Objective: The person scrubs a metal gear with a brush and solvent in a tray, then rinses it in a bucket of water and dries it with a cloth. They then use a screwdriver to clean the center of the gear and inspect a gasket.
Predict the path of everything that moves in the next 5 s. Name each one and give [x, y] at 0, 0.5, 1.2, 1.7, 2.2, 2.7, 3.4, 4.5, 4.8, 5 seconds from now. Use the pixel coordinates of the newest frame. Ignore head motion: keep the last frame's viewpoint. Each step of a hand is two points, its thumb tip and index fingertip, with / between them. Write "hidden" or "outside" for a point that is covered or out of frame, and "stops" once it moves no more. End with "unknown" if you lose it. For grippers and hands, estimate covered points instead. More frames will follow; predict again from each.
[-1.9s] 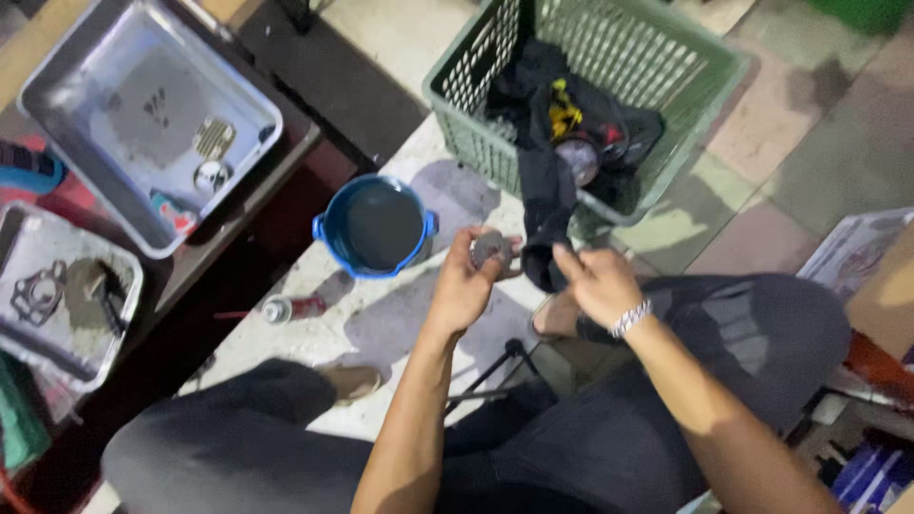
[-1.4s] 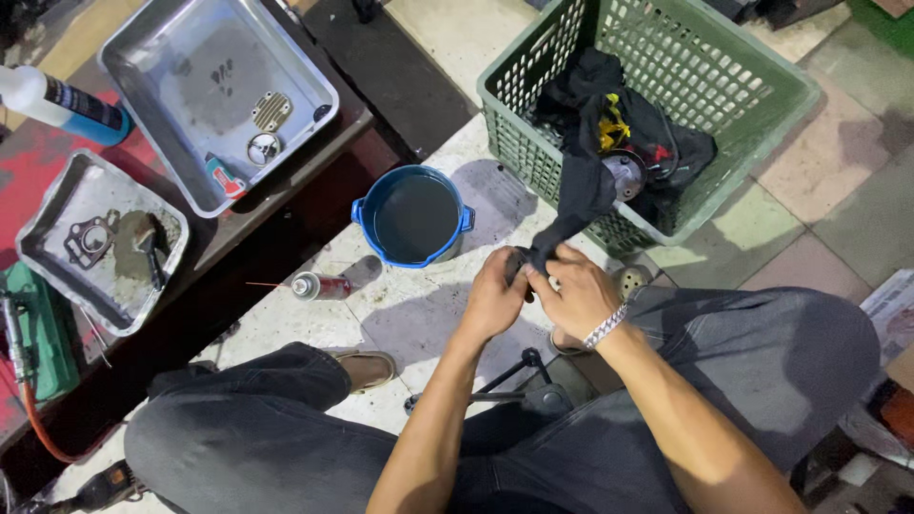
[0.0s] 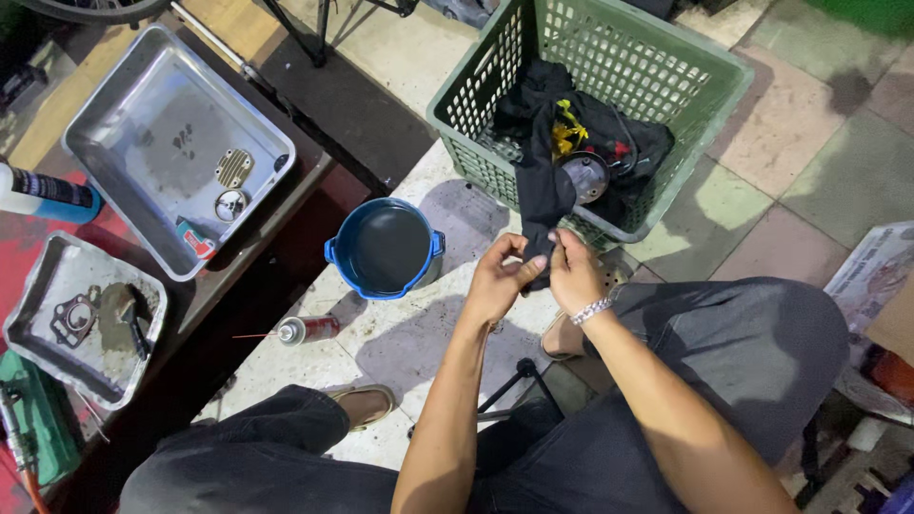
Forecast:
black cloth: [540, 193] [546, 182] [564, 187] [568, 190] [564, 189] [550, 186] [558, 149] [541, 189] [542, 197] [549, 193]
left hand: [536, 259]/[529, 252] [547, 225]/[545, 250] [564, 241]/[543, 251] [553, 242]/[550, 243] [538, 231]/[538, 223] [515, 202]/[548, 180] [516, 171]/[591, 143] [535, 242]/[528, 230] [517, 250]/[517, 244] [500, 251]/[501, 242]
right hand: [552, 241]/[551, 232] [565, 216]/[567, 238] [573, 228]/[569, 251] [568, 226]/[566, 239] [579, 213]/[574, 218] [580, 222]/[563, 219] [611, 180]/[581, 168] [555, 213]/[552, 202] [559, 218]/[564, 219] [568, 212]/[566, 216]

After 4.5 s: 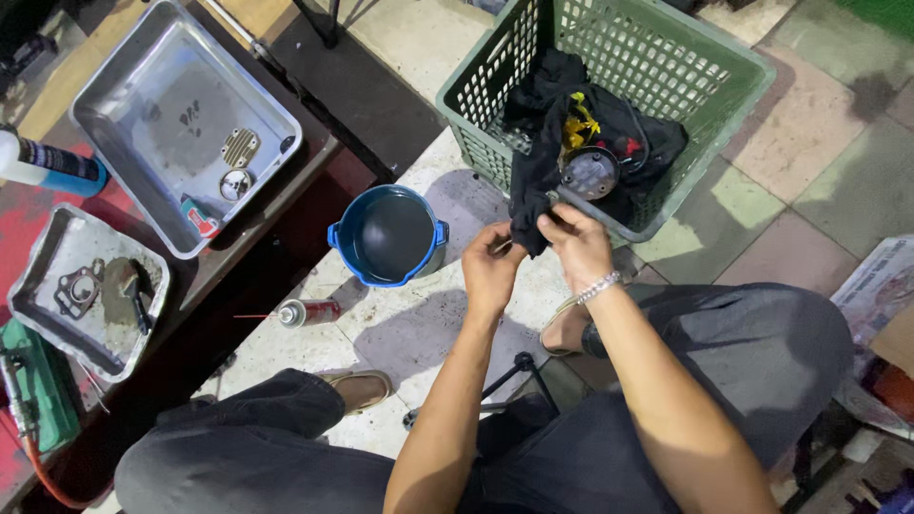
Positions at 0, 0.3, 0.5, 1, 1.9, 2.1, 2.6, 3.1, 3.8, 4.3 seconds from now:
black cloth: [533, 186] [535, 194] [543, 188] [506, 201] [447, 276] stops
metal gear: hidden hidden hidden hidden [188, 431] [119, 472] outside outside [149, 485] [170, 463]
air blow gun with orange hose: [11, 378] [11, 378] [11, 378] [11, 378] [11, 378] [11, 378] [74, 429] [172, 462] outside outside
left hand: [526, 240]/[519, 228] [508, 247]/[509, 241] [490, 248]/[492, 239] [479, 253]/[472, 253] [183, 443]/[180, 428] [113, 488]/[111, 476] outside outside [113, 494]/[132, 461] [143, 459]/[160, 437]
right hand: [548, 210]/[546, 198] [553, 215]/[558, 216] [562, 208]/[560, 213] [510, 231]/[511, 227] [299, 409]/[296, 404] [233, 429]/[228, 423] [144, 375]/[158, 355] outside/[113, 486] outside outside

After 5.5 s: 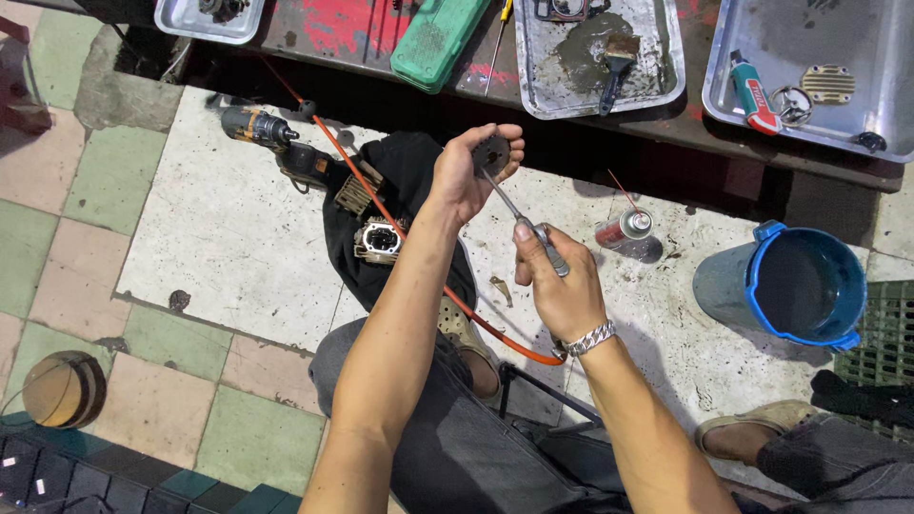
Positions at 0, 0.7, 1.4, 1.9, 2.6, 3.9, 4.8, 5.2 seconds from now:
air blow gun with orange hose: [544, 248] [563, 235] [571, 249] [570, 240] [552, 227] [540, 219] [530, 232] [525, 231]
left hand: [488, 125]/[514, 131] [481, 121]/[511, 126] [490, 116]/[480, 143] [469, 115]/[501, 118] [475, 112]/[508, 118] [474, 108]/[512, 120] [472, 109]/[505, 115] [473, 107]/[506, 113]
right hand: [522, 227]/[524, 270] [542, 210]/[536, 250] [560, 226]/[533, 237] [553, 209]/[535, 246] [534, 201]/[527, 240] [519, 194]/[520, 237] [511, 210]/[516, 252] [502, 209]/[507, 250]

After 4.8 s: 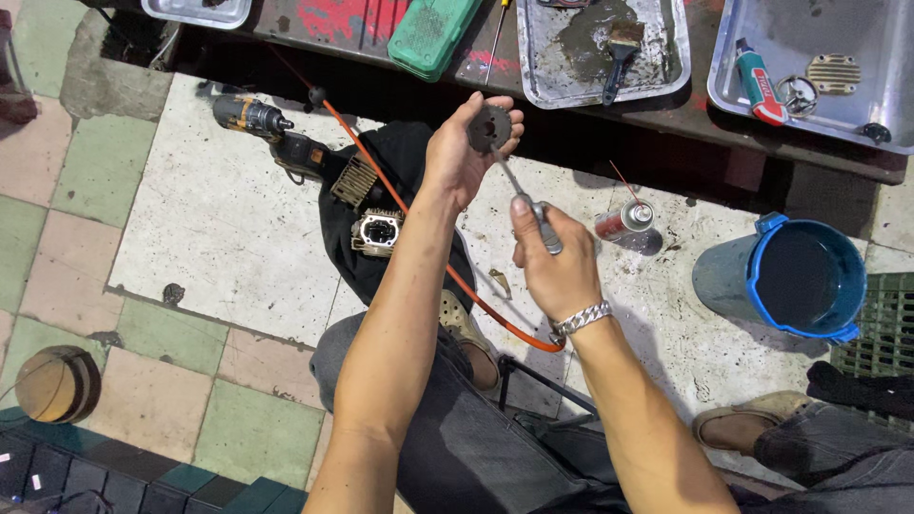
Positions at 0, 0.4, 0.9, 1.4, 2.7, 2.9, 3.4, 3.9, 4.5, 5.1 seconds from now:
metal gear: [490, 130] [490, 127] [493, 129] [587, 202] hidden hidden hidden hidden [760, 155] [760, 155]
air blow gun with orange hose: [538, 224] [533, 223] [537, 222] [677, 295] [607, 236] [534, 232] [501, 220] [494, 254] stops
small tan scrap: [500, 281] [500, 281] [500, 281] [500, 281] [500, 281] [500, 281] [500, 281] [524, 272] [532, 213] [198, 67]
black folding stool: [543, 394] [543, 394] [543, 394] [543, 394] [543, 394] [543, 394] [557, 405] [556, 365] [522, 301] [521, 324]
left hand: [474, 94]/[509, 100] [475, 92]/[509, 98] [478, 93]/[512, 101] [606, 212]/[601, 200] [531, 244]/[533, 229] [479, 222]/[482, 215] [470, 223]/[467, 220] [511, 264]/[503, 258] [517, 216]/[506, 206] [200, 86]/[213, 108]
right hand: [518, 201]/[522, 245] [509, 200]/[513, 243] [515, 200]/[513, 238] [657, 275]/[651, 267] [658, 236]/[649, 220] [625, 270]/[625, 258] [533, 368]/[549, 355] [531, 349]/[539, 344] [513, 334]/[506, 323] [554, 317]/[560, 309]

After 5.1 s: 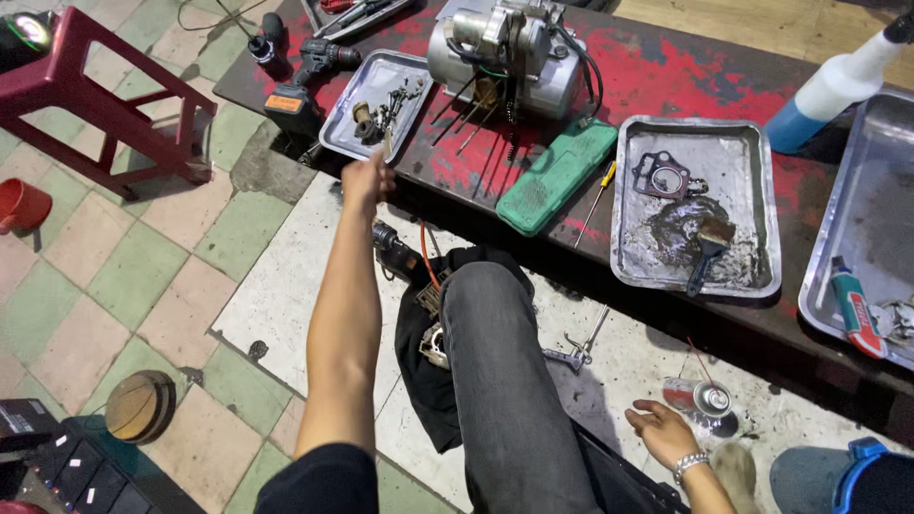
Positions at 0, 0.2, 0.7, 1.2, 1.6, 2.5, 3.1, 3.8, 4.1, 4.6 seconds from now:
black gasket with orange lines: [667, 177] [667, 177] [667, 177] [660, 176] [675, 169] [653, 214] [672, 208] [682, 220] stops
paintbrush with black handle: [708, 248] [708, 248] [708, 248] [712, 232] [732, 220] [710, 196] [704, 205] stops
black folding stool: [588, 408] [584, 414] [575, 431] stops
left hand: [381, 154]/[384, 170] [415, 128]/[415, 140] [626, 178]/[621, 174] [634, 195]/[627, 196] [647, 183]/[642, 178] [614, 220]/[613, 221] [634, 204]/[635, 209] [661, 199]/[660, 203] stops
right hand: [627, 414]/[635, 407] [634, 414]/[650, 396] [794, 338]/[800, 309] [697, 295]/[678, 259] [716, 235]/[719, 221] [709, 201]/[706, 193] [722, 242]/[704, 218] [701, 235]/[699, 237] stops

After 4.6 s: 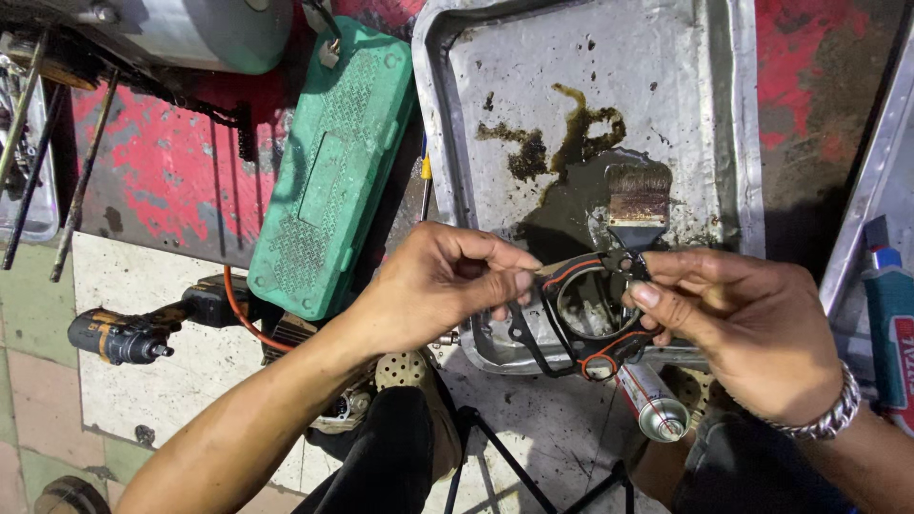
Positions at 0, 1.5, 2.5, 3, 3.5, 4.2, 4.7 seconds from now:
black gasket with orange lines: [588, 306] [576, 312] [568, 317] [581, 299] [585, 287] [596, 240] [588, 244]
left hand: [525, 286]/[539, 277] [532, 278]/[533, 277] [542, 282]/[537, 285] [526, 294]/[533, 291] [547, 317]/[542, 289] [533, 299]/[537, 275] [528, 287]/[526, 257]
right hand: [643, 294]/[644, 268] [636, 308]/[634, 278] [620, 314]/[621, 291] [627, 310]/[635, 287] [639, 331]/[622, 312] [635, 293]/[618, 304] [626, 297]/[619, 306]

